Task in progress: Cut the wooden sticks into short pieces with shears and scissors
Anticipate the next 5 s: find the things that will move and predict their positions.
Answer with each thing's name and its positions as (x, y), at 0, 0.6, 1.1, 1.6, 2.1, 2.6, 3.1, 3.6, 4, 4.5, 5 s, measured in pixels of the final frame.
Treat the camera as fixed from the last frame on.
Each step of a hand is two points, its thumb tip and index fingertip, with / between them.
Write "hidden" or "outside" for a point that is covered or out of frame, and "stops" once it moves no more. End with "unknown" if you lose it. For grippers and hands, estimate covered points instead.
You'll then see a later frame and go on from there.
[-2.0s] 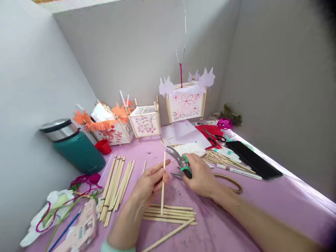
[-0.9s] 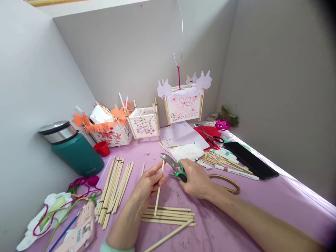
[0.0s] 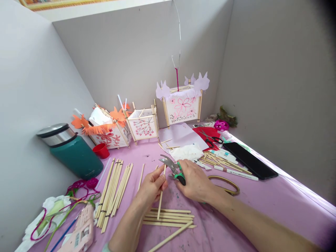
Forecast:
green-handled shears: (177, 172) (179, 167) (178, 171) (177, 169) (177, 171) (177, 169) (178, 169) (178, 168) (179, 167) (182, 163) (182, 163)
short wooden stick: (162, 192) (158, 187) (159, 190) (157, 188) (156, 189) (157, 188) (158, 187) (157, 187) (159, 182) (156, 167) (154, 170)
left hand: (169, 173)/(166, 164) (163, 171)/(165, 161) (166, 171)/(162, 162) (162, 170)/(164, 161) (162, 172)/(165, 163) (163, 170)/(163, 162) (164, 171)/(163, 161) (162, 170)/(165, 161) (162, 168)/(165, 161) (155, 162)/(158, 161) (153, 161)/(163, 166)
right hand: (178, 179)/(178, 171) (180, 176)/(179, 169) (181, 180)/(179, 171) (181, 178)/(179, 173) (182, 180)/(179, 172) (181, 179)/(179, 171) (182, 177)/(182, 173) (182, 178)/(180, 170) (181, 175)/(183, 172) (183, 173)/(184, 168) (184, 172)/(184, 167)

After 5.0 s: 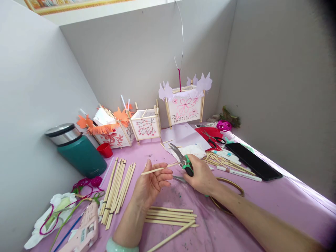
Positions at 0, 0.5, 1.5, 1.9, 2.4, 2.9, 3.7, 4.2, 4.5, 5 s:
green-handled shears: (185, 162) (186, 161) (184, 166) (181, 170) (180, 171) (180, 170) (180, 171) (181, 168) (183, 165) (180, 171)
short wooden stick: (158, 169) (163, 172) (163, 181) (159, 186) (160, 188) (159, 188) (158, 188) (160, 186) (159, 185) (159, 189)
left hand: (156, 161)/(166, 165) (165, 171)/(167, 160) (167, 172)/(170, 163) (166, 169)/(170, 164) (167, 169)/(169, 162) (168, 168)/(169, 162) (168, 169)/(168, 163) (169, 169)/(170, 162) (166, 168)/(168, 160) (166, 168)/(164, 160)
right hand: (186, 172)/(187, 167) (185, 169)/(187, 166) (185, 174)/(186, 170) (183, 178)/(182, 171) (180, 180)/(182, 172) (179, 179)/(181, 172) (183, 181)/(183, 174) (183, 179)/(183, 173) (184, 175)/(184, 169) (182, 181)/(181, 171)

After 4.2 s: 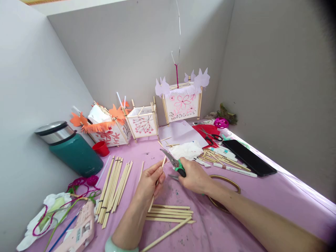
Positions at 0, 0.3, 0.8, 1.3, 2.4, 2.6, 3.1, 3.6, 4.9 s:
short wooden stick: (157, 184) (155, 183) (155, 187) (154, 185) (154, 184) (154, 186) (155, 186) (152, 180) (146, 168)
left hand: (165, 167)/(167, 160) (162, 166)/(164, 158) (163, 166)/(161, 158) (162, 166)/(162, 157) (160, 166)/(163, 156) (161, 166)/(161, 157) (162, 165)/(161, 157) (156, 162)/(158, 162) (126, 175)/(127, 174)

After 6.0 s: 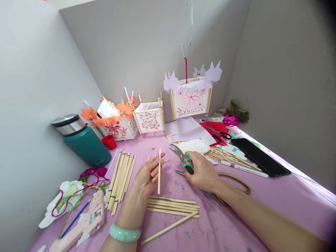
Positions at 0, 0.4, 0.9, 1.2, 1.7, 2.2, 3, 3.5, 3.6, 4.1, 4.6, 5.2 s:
short wooden stick: (160, 171) (161, 172) (162, 171) (165, 174) (166, 180) (166, 179) (159, 181) (167, 182) (166, 183) (158, 177) (163, 181) (164, 180)
left hand: (161, 160)/(163, 155) (163, 159)/(163, 159) (165, 159)/(163, 161) (168, 161)/(168, 155) (171, 164)/(170, 155) (171, 164)/(170, 155) (168, 166)/(170, 158) (174, 165)/(171, 157) (173, 165)/(172, 158) (165, 164)/(167, 155) (169, 164)/(169, 154) (169, 164)/(170, 153)
right hand: (184, 169)/(186, 163) (184, 169)/(185, 162) (185, 170)/(185, 161) (184, 169)/(184, 161) (186, 172)/(184, 163) (185, 173)/(184, 166) (187, 176)/(188, 169) (187, 174)/(185, 165) (188, 175)/(186, 168) (190, 167)/(192, 162) (186, 174)/(184, 162) (186, 174)/(185, 167)

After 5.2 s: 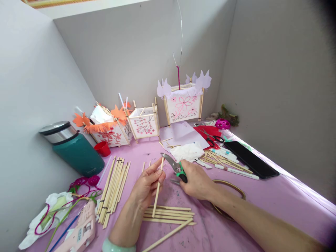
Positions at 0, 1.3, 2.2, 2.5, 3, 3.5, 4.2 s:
green-handled shears: (178, 169) (177, 171) (183, 164) (184, 162) (187, 161) (189, 161) (186, 163)
short wooden stick: (158, 187) (159, 188) (161, 167) (160, 163) (165, 176) (172, 187) (163, 185)
left hand: (163, 170)/(165, 159) (165, 169)/(162, 159) (158, 162)/(160, 160) (156, 164)/(162, 160) (167, 173)/(165, 174) (174, 190)/(175, 180) (170, 175)/(175, 165)
right hand: (181, 180)/(180, 172) (181, 180)/(179, 171) (178, 174)/(182, 170) (179, 171)/(183, 166) (180, 169)/(183, 164) (183, 170)/(181, 159) (181, 171)/(180, 162)

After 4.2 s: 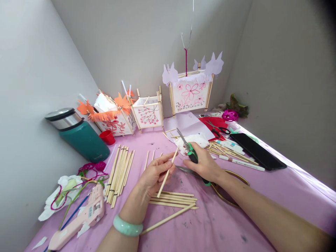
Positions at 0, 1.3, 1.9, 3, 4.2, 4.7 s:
green-handled shears: (191, 152) (184, 157) stops
short wooden stick: (168, 172) (164, 171) (160, 168) stops
left hand: (175, 163)/(179, 153) (172, 156)/(172, 150) (168, 154)/(169, 148) stops
right hand: (185, 160)/(185, 152) (187, 167)/(186, 160) stops

